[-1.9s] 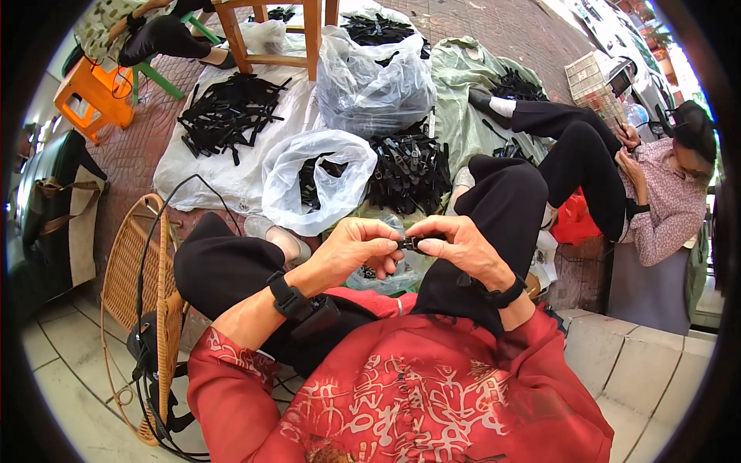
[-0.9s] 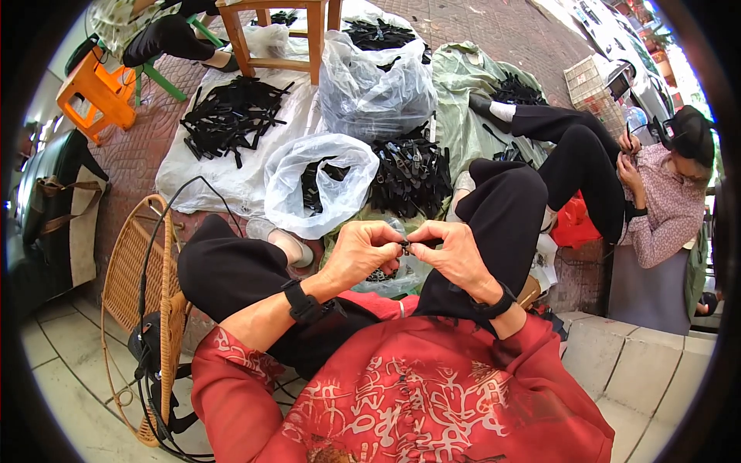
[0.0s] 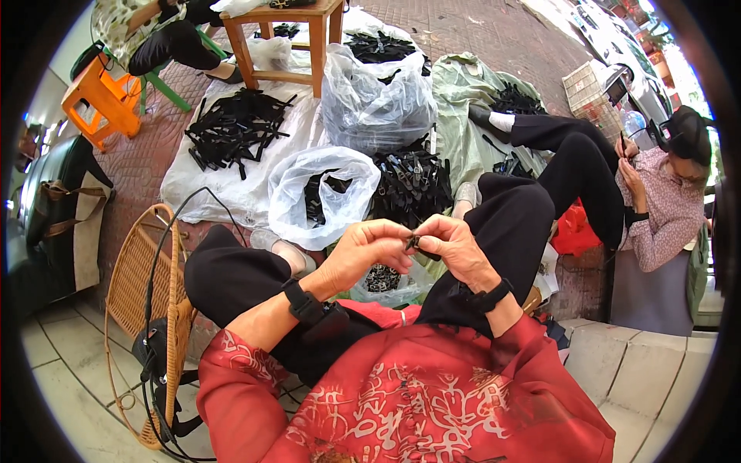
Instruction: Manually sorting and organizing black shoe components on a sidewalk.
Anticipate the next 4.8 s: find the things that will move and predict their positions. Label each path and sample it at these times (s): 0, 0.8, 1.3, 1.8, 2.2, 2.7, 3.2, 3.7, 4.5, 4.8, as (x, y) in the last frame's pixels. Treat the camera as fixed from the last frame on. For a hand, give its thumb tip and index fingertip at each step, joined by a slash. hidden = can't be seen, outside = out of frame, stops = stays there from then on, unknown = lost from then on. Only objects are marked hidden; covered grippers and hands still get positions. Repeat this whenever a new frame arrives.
black strap with metal buckle: (413, 242) (412, 246) (417, 250) (419, 267) (411, 251) (409, 237) (408, 232) (410, 224) stops
left hand: (399, 243)/(410, 238) (406, 264)/(403, 249) (412, 263)/(405, 266) (413, 278)/(407, 283) (409, 259)/(414, 257) (404, 244)/(405, 234) (403, 245)/(411, 215) (407, 235)/(413, 213) (417, 232)/(421, 216) (414, 233)/(417, 218)
right hand: (419, 241)/(416, 234) (422, 246)/(418, 242) (424, 248)/(425, 240) (440, 235)/(443, 224) (426, 226)/(422, 217) (427, 224)/(420, 222) (429, 220)/(421, 227) (427, 218)/(425, 222) (428, 223)/(432, 219) (426, 221)/(426, 215)

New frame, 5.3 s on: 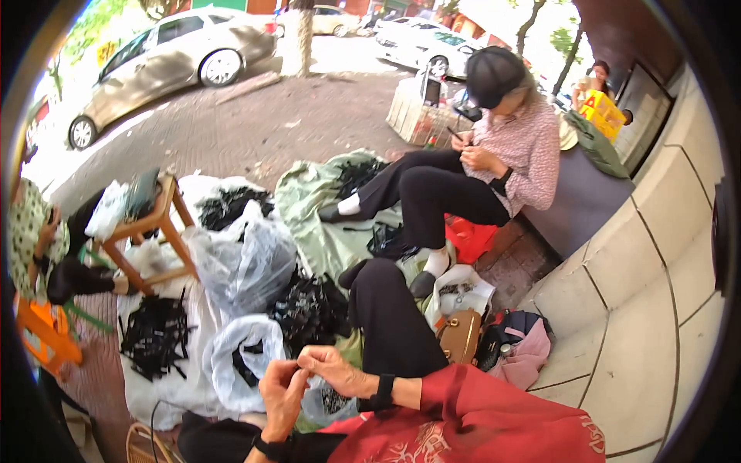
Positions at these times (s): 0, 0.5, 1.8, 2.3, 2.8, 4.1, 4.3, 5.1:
black strap with metal buckle: (311, 365) (312, 371) (314, 373) (316, 377) (318, 381) (340, 388) (338, 386) (306, 311)
left hand: (305, 368)/(299, 369) (309, 373)/(306, 378) (310, 373)/(317, 387) (316, 385)/(326, 393) (311, 384)/(317, 396) (341, 390)/(337, 395) (341, 392)/(339, 398) (246, 360)/(247, 363)
right hand: (303, 359)/(307, 369) (310, 363)/(310, 368) (306, 363)/(306, 362) (314, 384)/(321, 377) (321, 373)/(312, 378) (347, 394)/(356, 387) (344, 390)/(354, 383) (313, 308)/(313, 313)

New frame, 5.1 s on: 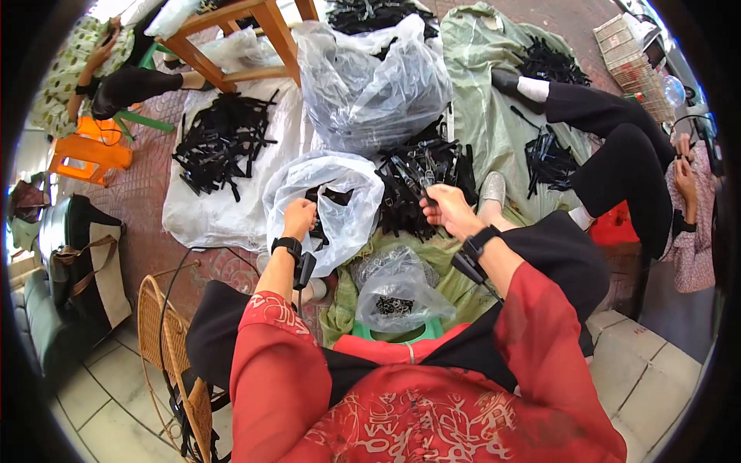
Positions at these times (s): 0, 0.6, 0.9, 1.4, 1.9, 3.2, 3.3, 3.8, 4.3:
black shoe strap: hidden (319, 227) (310, 231) (305, 222) (314, 207) (389, 316) (396, 324) (374, 343) (389, 348)
small metal buckle: hidden hidden hidden hidden hidden (408, 284) (405, 288) (394, 326) (414, 326)
left hand: (315, 206)/(315, 209) (328, 237)/(323, 237) (314, 239)/(308, 238) (298, 231)/(294, 227) (308, 226)/(307, 221) (400, 314)/(398, 287) (400, 323)/(396, 296) (379, 340)/(371, 324) (393, 337)/(387, 321)
right hand: (429, 189)/(425, 194) (394, 321)/(393, 318) (403, 308)/(396, 303) (393, 301)/(390, 299) (388, 302)/(383, 299) (417, 280)/(411, 275) (414, 285)/(410, 280) (405, 325)/(401, 319) (425, 324)/(423, 315)

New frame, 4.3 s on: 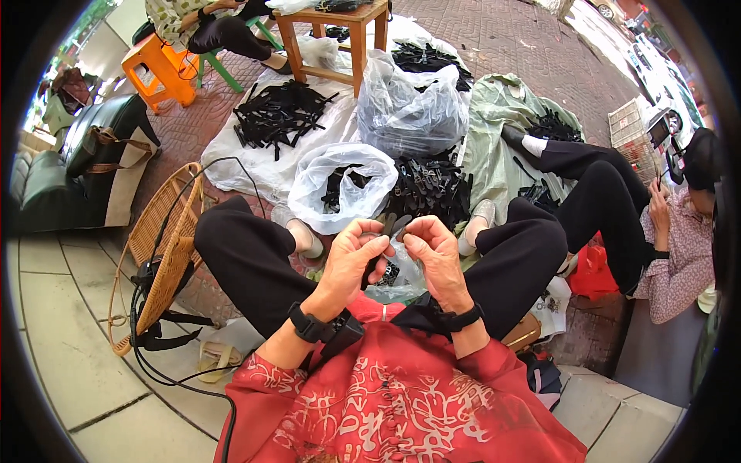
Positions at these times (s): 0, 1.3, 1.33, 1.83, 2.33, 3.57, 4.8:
black shoe strap: (375, 252) (387, 270) (387, 272) (398, 274) (398, 277) (390, 270) (411, 305)
small metal buckle: (401, 235) (408, 253) (414, 251) (410, 257) (394, 275) (396, 276) (412, 303)
left hand: (382, 237)/(380, 228) (393, 261)/(397, 248) (392, 263)/(399, 248) (383, 277)/(391, 269) (383, 275)/(386, 269) (388, 269)/(393, 266) (390, 311)/(394, 306)
right hand: (410, 234)/(410, 228) (415, 262)/(414, 245) (419, 260)/(418, 242) (416, 262)/(410, 246) (403, 279)/(392, 267) (401, 284)/(399, 271) (418, 309)/(413, 291)

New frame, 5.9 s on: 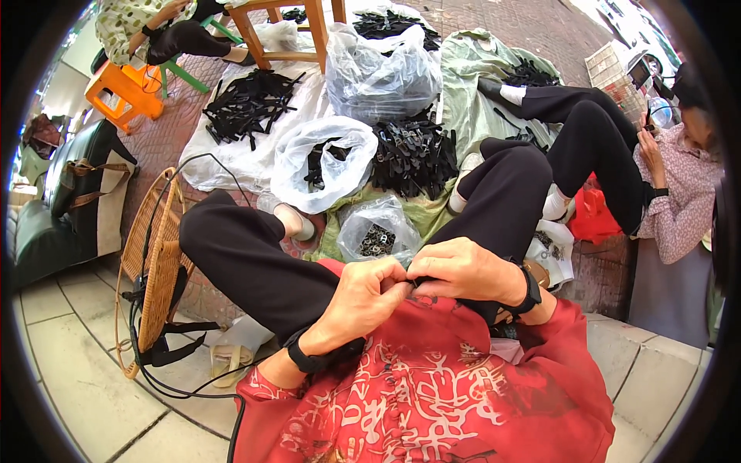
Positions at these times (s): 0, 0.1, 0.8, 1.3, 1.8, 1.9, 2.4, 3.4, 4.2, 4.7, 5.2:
black shoe strap: (415, 281) (417, 285) (415, 281) (416, 278) (417, 293) (416, 296) (409, 296) (418, 289) (406, 280) (407, 277) (406, 271)
small metal buckle: hidden hidden (417, 277) (419, 285) (422, 292) (421, 294) (420, 293) (417, 292) (406, 279) (407, 275) (406, 269)
left hand: (409, 282)/(404, 285) (411, 283)/(407, 286) (409, 281)/(413, 281) (414, 281)/(413, 280) (408, 295)/(406, 296) (407, 297)/(404, 300) (405, 300)/(401, 302) (388, 288)/(402, 286) (388, 280)/(399, 275) (396, 273)/(401, 271) (394, 272)/(402, 268)
right hand: (422, 292)/(416, 275) (423, 294)/(417, 277) (428, 289)/(421, 269) (427, 289)/(420, 272) (430, 297)/(424, 283) (430, 299)/(423, 285) (421, 304)/(412, 291) (426, 303)/(418, 285) (419, 277)/(417, 274) (423, 277)/(417, 266) (419, 274)/(415, 265)

